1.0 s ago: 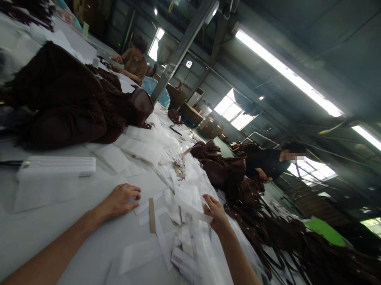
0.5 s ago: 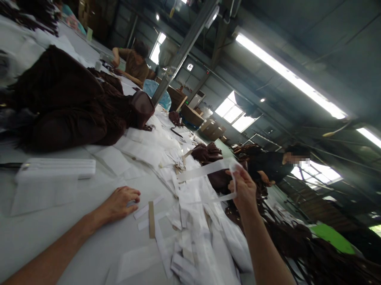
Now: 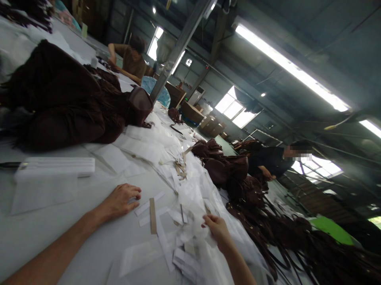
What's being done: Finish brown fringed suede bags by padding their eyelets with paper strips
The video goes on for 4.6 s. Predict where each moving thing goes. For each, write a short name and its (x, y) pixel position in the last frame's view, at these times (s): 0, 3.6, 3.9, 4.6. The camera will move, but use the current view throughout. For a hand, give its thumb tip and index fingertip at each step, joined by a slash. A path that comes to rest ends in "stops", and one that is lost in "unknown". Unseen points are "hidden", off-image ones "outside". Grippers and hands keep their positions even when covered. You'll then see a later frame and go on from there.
right hand: (206, 213)/(203, 216) (20, 67)/(16, 55) (154, 135)/(153, 136) (198, 196)/(196, 203)

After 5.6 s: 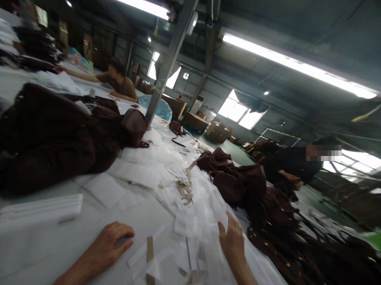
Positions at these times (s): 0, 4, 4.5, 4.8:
left hand: (131, 239)/(134, 236) (139, 216)/(136, 206) outside outside

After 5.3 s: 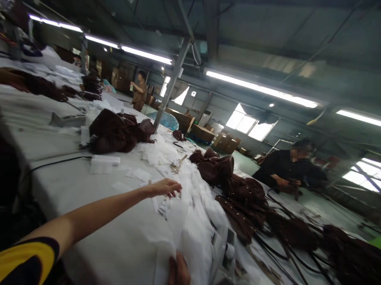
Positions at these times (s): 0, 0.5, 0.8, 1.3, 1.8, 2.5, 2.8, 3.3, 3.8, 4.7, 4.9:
translucent white paper sheet: (163, 235) (130, 222) (120, 240) (109, 232) (108, 230) (108, 230) (106, 231) stops
left hand: (182, 187)/(182, 192) (94, 234)/(97, 203) (99, 229)/(100, 200) (102, 223)/(110, 211) (106, 220)/(114, 210) (99, 218)/(99, 219) (101, 221)/(104, 223) (102, 219)/(105, 222) (103, 220)/(106, 214) (102, 217)/(103, 220) (105, 222)/(109, 213)
right hand: (173, 260)/(172, 251) (150, 237)/(149, 221) (147, 247)/(138, 239) (121, 228)/(121, 214) (121, 225)/(113, 215) (121, 226)/(121, 220) (118, 223)/(116, 223) (111, 215)/(106, 222) (109, 218)/(107, 221) (112, 217)/(112, 222) (111, 218)/(111, 223)

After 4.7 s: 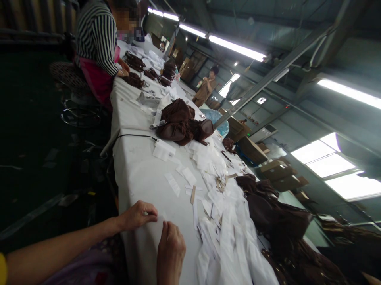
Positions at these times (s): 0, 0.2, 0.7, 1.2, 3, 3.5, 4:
translucent white paper sheet: (156, 234) (156, 234) (160, 240) (168, 273) outside outside outside
left hand: (158, 218)/(157, 219) (158, 223)/(161, 213) (160, 211)/(153, 212) (173, 231)/(169, 228) (168, 279)/(163, 267) (198, 202)/(189, 196) outside
right hand: (166, 224)/(163, 227) (165, 225)/(162, 228) (174, 246)/(171, 252) (186, 271)/outside outside unknown

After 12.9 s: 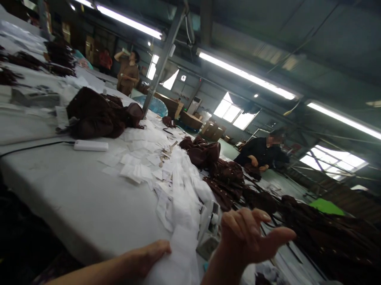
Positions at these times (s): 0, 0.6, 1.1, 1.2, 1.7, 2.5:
translucent white paper sheet: hidden (150, 209) (136, 211) (136, 215) (148, 215) (137, 210)
right hand: (285, 225)/(255, 212) (160, 220)/(160, 213) (151, 210)/(152, 201) (155, 209)/(157, 202) (164, 210)/(166, 205) (146, 217)/(145, 204)

